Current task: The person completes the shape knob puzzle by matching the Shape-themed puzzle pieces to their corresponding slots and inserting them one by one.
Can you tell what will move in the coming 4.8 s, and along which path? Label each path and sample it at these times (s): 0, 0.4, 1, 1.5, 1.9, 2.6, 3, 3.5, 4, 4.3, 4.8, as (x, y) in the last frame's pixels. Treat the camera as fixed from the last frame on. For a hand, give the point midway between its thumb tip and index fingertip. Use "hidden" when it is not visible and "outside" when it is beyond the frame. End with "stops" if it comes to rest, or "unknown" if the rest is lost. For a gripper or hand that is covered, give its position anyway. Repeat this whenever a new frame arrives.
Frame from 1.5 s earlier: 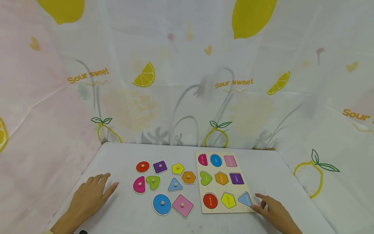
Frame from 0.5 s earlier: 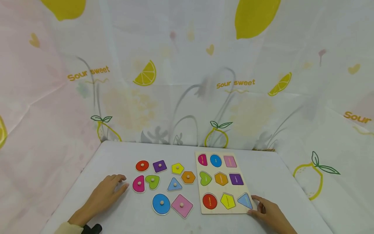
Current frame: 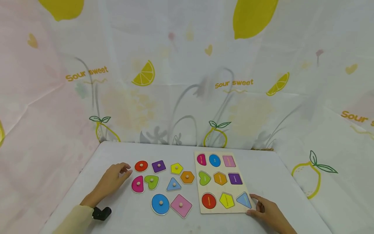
red circle puzzle piece: (141, 166) (141, 166) (141, 166) (141, 166) (142, 166) (142, 165) (146, 167) (153, 172) (164, 179) (170, 184) (177, 188)
left hand: (127, 172) (130, 167) (137, 168) (138, 168) (139, 167) (139, 166) (141, 168) (149, 174) (161, 180) (168, 185) (175, 188)

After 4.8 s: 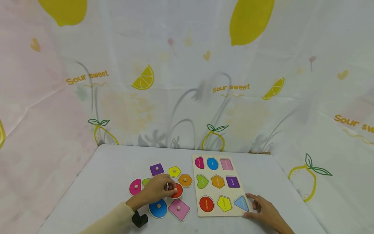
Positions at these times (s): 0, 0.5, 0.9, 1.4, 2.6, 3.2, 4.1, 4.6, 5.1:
red circle puzzle piece: (175, 190) (187, 195) (195, 199) (201, 203) (206, 204) stops
left hand: (173, 191) (184, 197) (192, 201) (198, 204) (204, 205) (205, 205) (174, 183) (169, 177) (171, 172)

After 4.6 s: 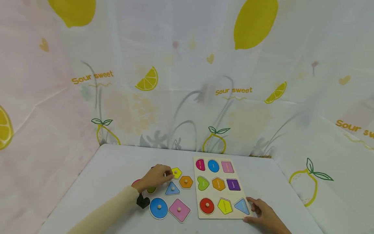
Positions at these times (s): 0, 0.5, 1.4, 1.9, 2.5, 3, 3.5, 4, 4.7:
yellow pentagon puzzle piece: (175, 173) (175, 173) (176, 173) (176, 173) (175, 173) (176, 176) (178, 179) (184, 185) (199, 193)
left hand: (170, 178) (172, 173) (173, 173) (173, 173) (171, 173) (172, 176) (174, 179) (181, 185) (196, 193)

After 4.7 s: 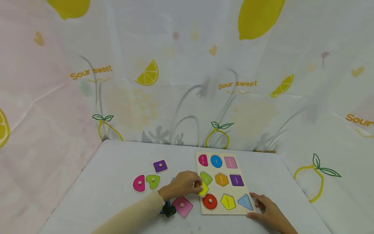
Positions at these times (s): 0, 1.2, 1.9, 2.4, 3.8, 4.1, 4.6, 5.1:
yellow pentagon puzzle piece: (202, 189) (223, 200) (228, 202) stops
left hand: (198, 189) (219, 199) (226, 201) (226, 203) (190, 192) (180, 191) (173, 189) (173, 186)

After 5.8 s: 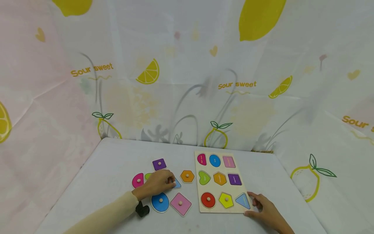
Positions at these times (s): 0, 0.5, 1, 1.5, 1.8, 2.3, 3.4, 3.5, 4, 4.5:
light blue triangle puzzle piece: (175, 183) (177, 183) (182, 184) (187, 184) (191, 184) (199, 184) (224, 193) (226, 194) (237, 196) (244, 200)
left hand: (172, 185) (174, 184) (179, 185) (184, 185) (187, 185) (195, 185) (221, 194) (223, 195) (234, 196) (241, 199)

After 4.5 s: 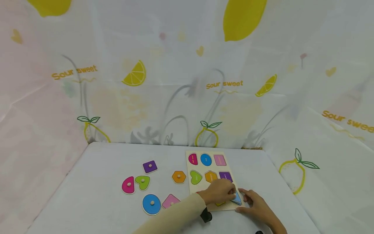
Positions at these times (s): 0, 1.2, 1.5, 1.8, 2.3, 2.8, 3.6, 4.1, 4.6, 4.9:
left hand: (232, 196) (233, 199) (227, 195) (216, 193) (189, 189) (157, 180) (140, 182) (139, 182) (141, 181) (143, 181)

